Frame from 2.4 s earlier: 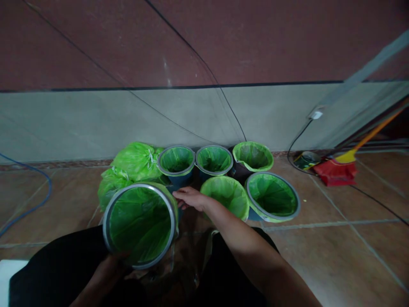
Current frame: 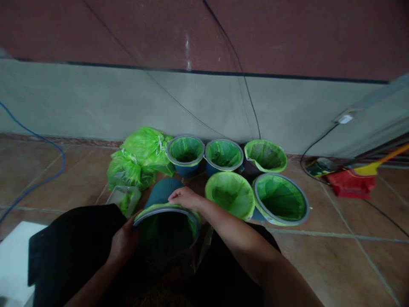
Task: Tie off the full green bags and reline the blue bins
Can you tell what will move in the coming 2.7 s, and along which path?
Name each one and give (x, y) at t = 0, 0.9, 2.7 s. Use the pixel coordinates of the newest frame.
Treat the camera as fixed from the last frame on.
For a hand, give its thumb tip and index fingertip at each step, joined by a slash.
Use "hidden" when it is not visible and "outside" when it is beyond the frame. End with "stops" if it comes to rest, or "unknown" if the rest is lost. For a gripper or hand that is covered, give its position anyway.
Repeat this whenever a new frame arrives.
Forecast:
blue bin with green liner and grey rim: (166, 223) (166, 219) (166, 213)
left hand: (136, 227)/(140, 213) (153, 206)/(163, 194) (140, 205)/(144, 196)
right hand: (169, 203)/(170, 203) (163, 207)/(164, 196) (175, 195)/(173, 195)

